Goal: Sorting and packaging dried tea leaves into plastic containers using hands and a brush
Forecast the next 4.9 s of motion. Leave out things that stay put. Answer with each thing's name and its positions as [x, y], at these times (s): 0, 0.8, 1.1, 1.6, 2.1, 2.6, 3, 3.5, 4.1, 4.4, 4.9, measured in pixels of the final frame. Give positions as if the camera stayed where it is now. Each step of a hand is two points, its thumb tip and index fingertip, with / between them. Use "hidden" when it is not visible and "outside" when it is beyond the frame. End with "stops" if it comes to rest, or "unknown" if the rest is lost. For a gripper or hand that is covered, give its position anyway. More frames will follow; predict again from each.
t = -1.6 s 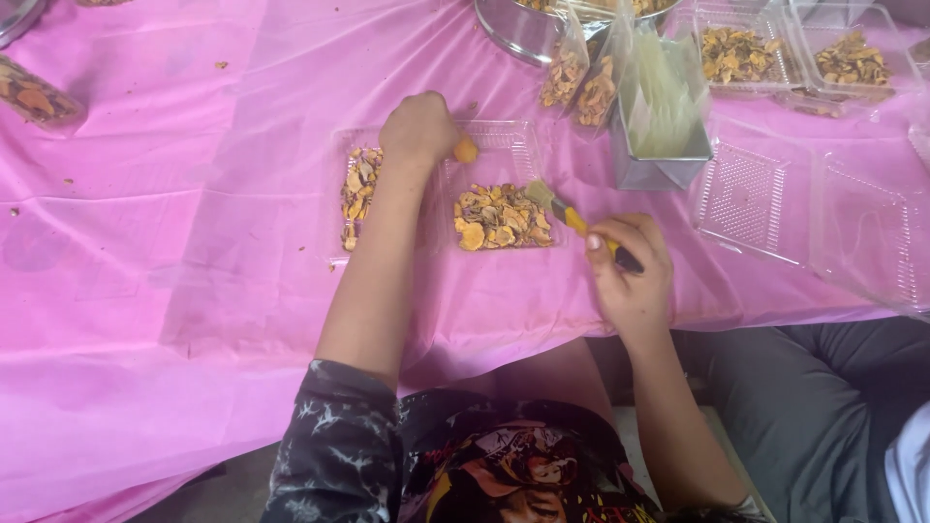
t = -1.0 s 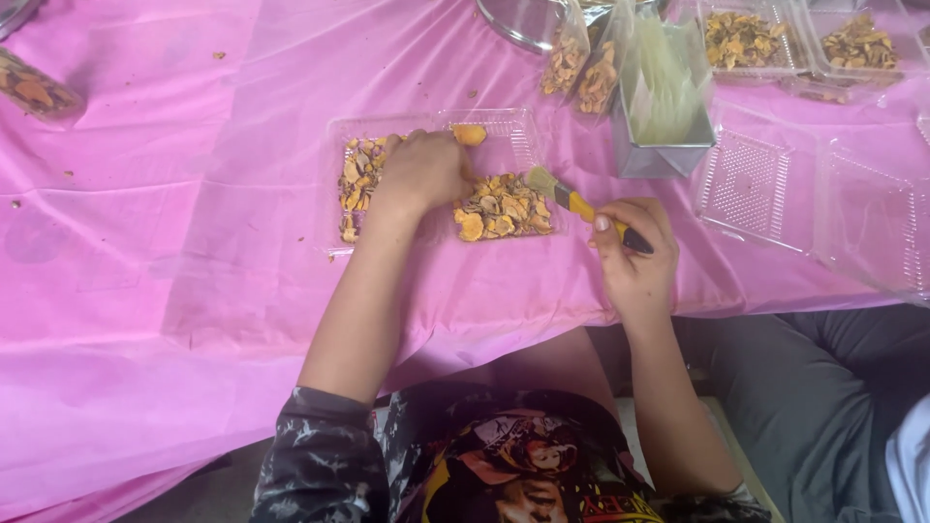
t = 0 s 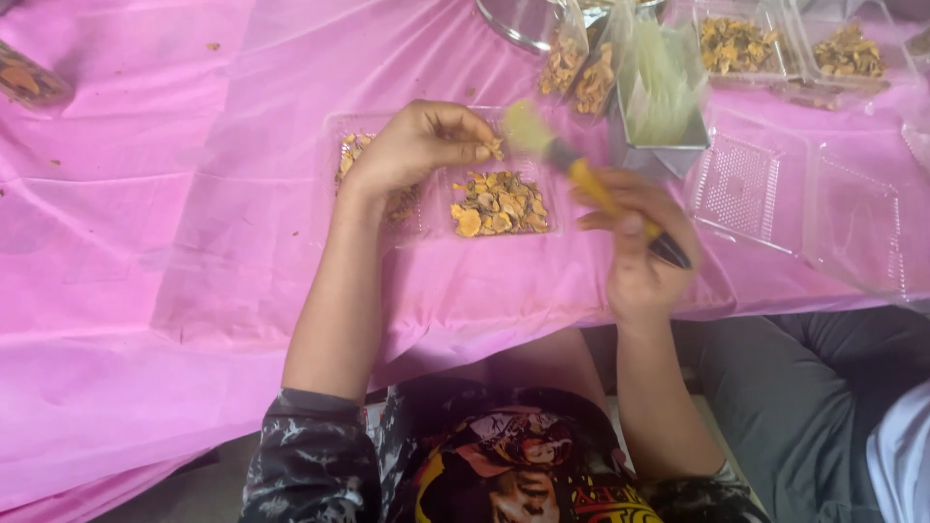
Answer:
yellow-handled brush: [591, 182] [597, 201] [600, 210] [572, 237] [585, 227] [543, 217] [579, 224] [607, 221] [574, 196] [555, 204] [626, 160]
small dried orange slice: [494, 148] [471, 131] hidden hidden hidden hidden hidden hidden hidden hidden hidden
dried orange slice: hidden hidden [501, 166] [471, 139] [473, 132] hidden hidden hidden hidden hidden hidden
round dried orange slice: [468, 222] [468, 222] [468, 222] [468, 222] [468, 222] [482, 157] [506, 140] [492, 130] hidden hidden hidden
left hand: [491, 155]/[496, 146] [511, 212]/[501, 201] [504, 184]/[500, 186] [438, 135]/[445, 116] [472, 216]/[476, 207] [475, 182]/[494, 164] [495, 142]/[504, 133] [498, 196]/[491, 185] [488, 166]/[505, 157] [494, 172]/[509, 161] [486, 143]/[497, 140]
right hand: [620, 220]/[607, 200] [637, 206]/[623, 203] [632, 225]/[616, 219] [598, 242]/[585, 238] [618, 236]/[605, 233] [561, 242]/[559, 233] [585, 227]/[575, 221] [630, 234]/[618, 232] [594, 217]/[588, 211] [586, 214]/[577, 208] [658, 178]/[639, 172]

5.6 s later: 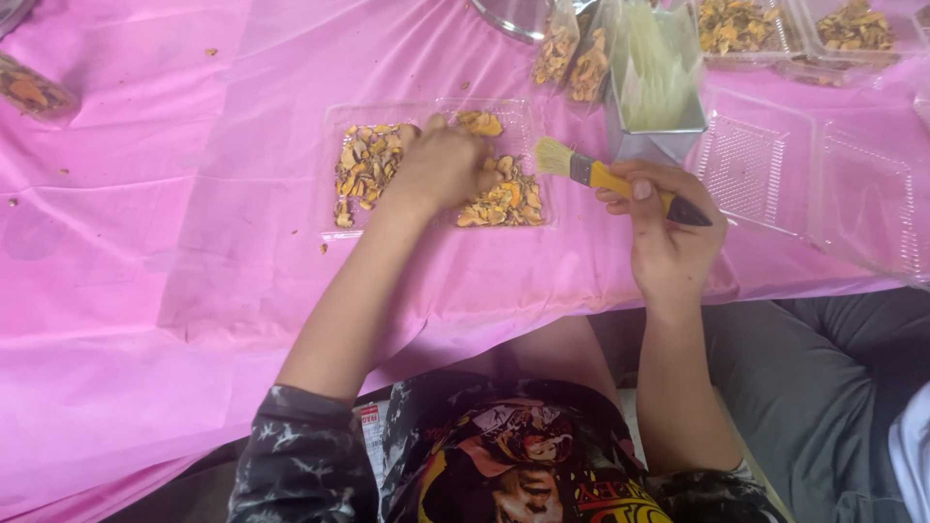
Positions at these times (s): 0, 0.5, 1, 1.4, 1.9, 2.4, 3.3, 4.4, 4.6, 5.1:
yellow-handled brush: [616, 182] [598, 179] [538, 177] [597, 180] [559, 181] [578, 174] [607, 193] [585, 186] [589, 186] [555, 187]
pale dried slice: hidden hidden hidden hidden [498, 138] [500, 149] [462, 128] [462, 128] [462, 128] hidden
left hand: [488, 177]/[482, 166] [477, 173]/[475, 176] [478, 138]/[493, 146] [501, 158]/[503, 159] [505, 152]/[488, 158] [505, 148]/[507, 143] [473, 186]/[468, 177] [496, 190]/[488, 188] [489, 195]/[489, 192] [486, 143]/[495, 146]
right hand: [641, 182]/[628, 180] [618, 178]/[609, 176] [554, 188]/[552, 182] [614, 183]/[603, 170] [580, 197]/[572, 186] [608, 183]/[596, 166] [639, 183]/[625, 184] [615, 179]/[601, 180] [618, 178]/[604, 180] [587, 207]/[569, 195]

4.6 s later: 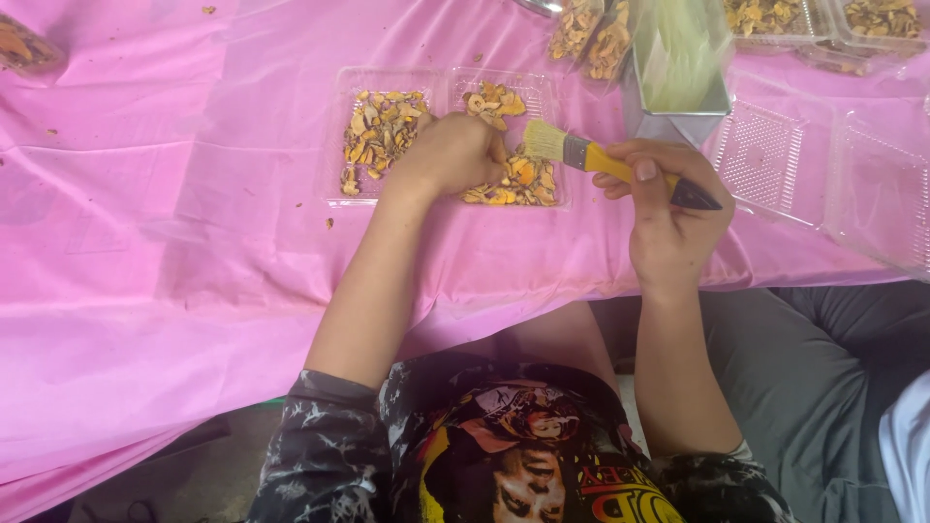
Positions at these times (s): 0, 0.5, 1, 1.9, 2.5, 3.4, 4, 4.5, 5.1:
yellow-handled brush: [615, 167] [581, 167] [625, 174] [624, 172] [611, 172] [606, 174] [598, 171] [602, 179] [629, 168]
dried orange slice: hidden [511, 106] [489, 86] hidden hidden hidden hidden hidden hidden
dried orange slice: hidden hidden hidden [525, 134] [512, 100] hidden hidden hidden hidden
dried orange slice: hidden hidden hidden hidden hidden hidden [518, 121] [487, 95] [477, 99]
left hand: [501, 174]/[500, 172] [503, 119]/[514, 123] [472, 83]/[488, 100] [520, 143]/[533, 135] [518, 92]/[534, 91] [492, 136]/[489, 124] [513, 138]/[526, 132] [490, 93]/[491, 83] [532, 154]/[537, 149]
right hand: [648, 160]/[631, 162] [615, 189]/[594, 176] [653, 174]/[633, 165] [654, 171]/[639, 172] [634, 180]/[617, 167] [635, 169]/[618, 165] [637, 184]/[619, 177] [623, 183]/[607, 173] [654, 177]/[639, 171]

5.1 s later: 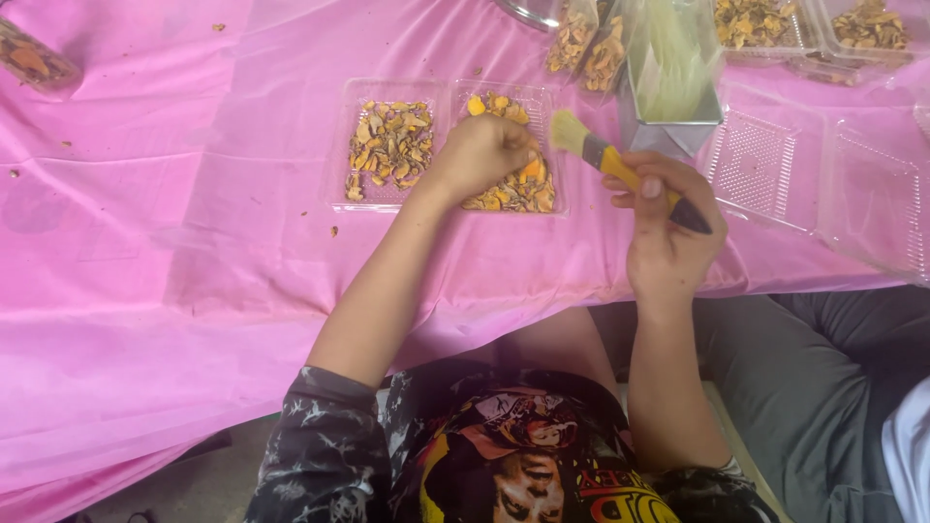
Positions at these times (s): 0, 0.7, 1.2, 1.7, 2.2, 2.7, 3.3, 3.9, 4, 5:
yellow-handled brush: [623, 170] [600, 169] [648, 178] [667, 173] [637, 176] [590, 193] [628, 193] [587, 200] [603, 193] [583, 180]
dried orange slice: [532, 151] [524, 111] hidden hidden hidden hidden hidden hidden hidden hidden
left hand: [531, 159]/[535, 154] [510, 102]/[528, 95] [512, 134]/[500, 142] [512, 159]/[491, 169] [515, 161]/[513, 159] [519, 114]/[525, 112] [488, 190]/[477, 176] [516, 128]/[524, 116] stops
right hand: [647, 178]/[634, 173] [644, 166]/[620, 153] [686, 166]/[668, 166] [705, 162]/[691, 165] [677, 171]/[660, 170] [613, 189]/[599, 181] [661, 192]/[646, 190] [618, 191]/[606, 192] [634, 195]/[620, 185] [619, 204]/[601, 182]

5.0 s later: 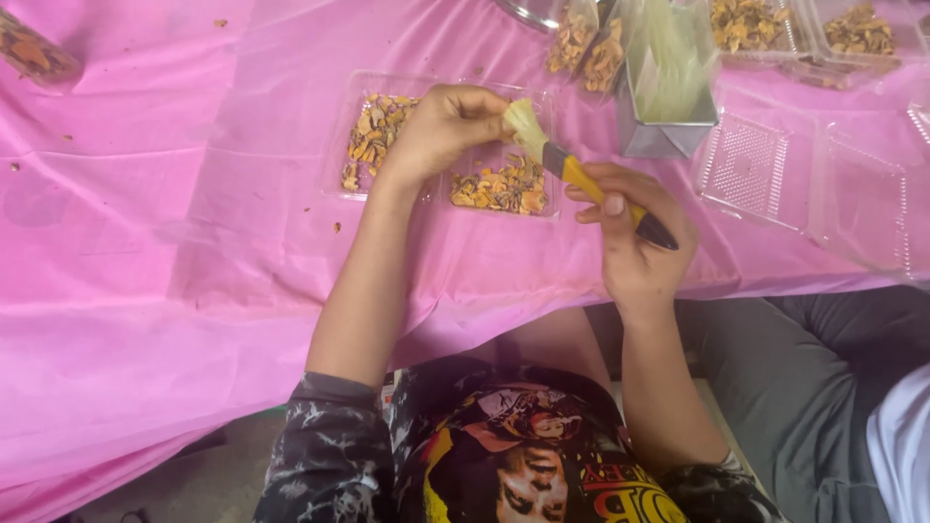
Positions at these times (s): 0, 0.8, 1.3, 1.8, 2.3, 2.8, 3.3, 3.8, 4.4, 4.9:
yellow-handled brush: [586, 179] [648, 200] [606, 203] [604, 200] [616, 195] [611, 195] [607, 203] [617, 202] [569, 219] [611, 213]
dried orange slice: hidden hidden hidden hidden [510, 173] [523, 117] hidden hidden hidden hidden
left hand: [517, 125]/[522, 117] [507, 176]/[500, 175] [524, 155]/[528, 157] [494, 125]/[469, 142] [498, 171]/[498, 177] [522, 122]/[526, 116] [470, 130]/[473, 126] [472, 176]/[470, 173] [518, 129]/[515, 125] [480, 188]/[472, 181]
right hand: [621, 202]/[602, 181] [688, 201]/[668, 196] [626, 200]/[616, 200] [628, 198]/[614, 190] [642, 192]/[626, 186] [641, 191]/[623, 182] [634, 200]/[617, 190] [653, 199]/[637, 199] [592, 208]/[573, 205] [647, 208]/[633, 210]

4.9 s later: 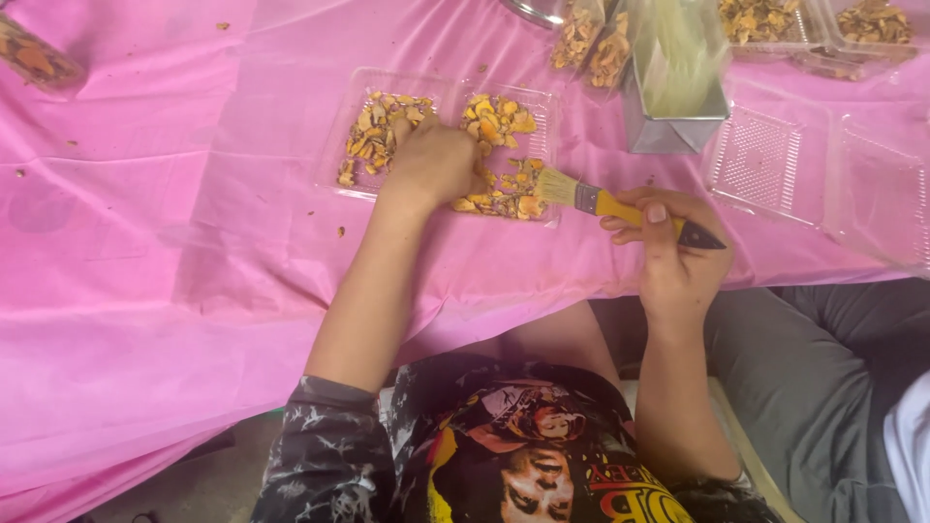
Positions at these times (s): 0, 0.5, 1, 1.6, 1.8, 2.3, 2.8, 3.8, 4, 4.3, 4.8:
yellow-handled brush: [623, 211] [582, 191] [603, 203] [623, 203] [625, 205] [641, 195] [597, 158] [655, 188] [650, 195] [648, 197] [592, 151]
dried orange slice: hidden hidden hidden hidden hidden hidden hidden hidden hidden [520, 136] [515, 112]
left hand: [489, 187]/[480, 179] [509, 144]/[520, 141] [461, 100]/[476, 118] [449, 131]/[439, 120] [427, 122]/[430, 104] [500, 161]/[497, 166] [517, 105]/[523, 102] [525, 149]/[516, 151] [524, 159]/[508, 152] [522, 164]/[521, 147] [515, 109]/[524, 99]
right hand: [660, 205]/[645, 208] [608, 188]/[595, 192] [629, 202]/[610, 193] [656, 199]/[640, 192] [658, 199]/[643, 195] [682, 188]/[664, 188] [626, 175]/[611, 159] [692, 185]/[673, 184] [687, 188]/[670, 187] [683, 187]/[665, 188] [609, 170]/[594, 163]

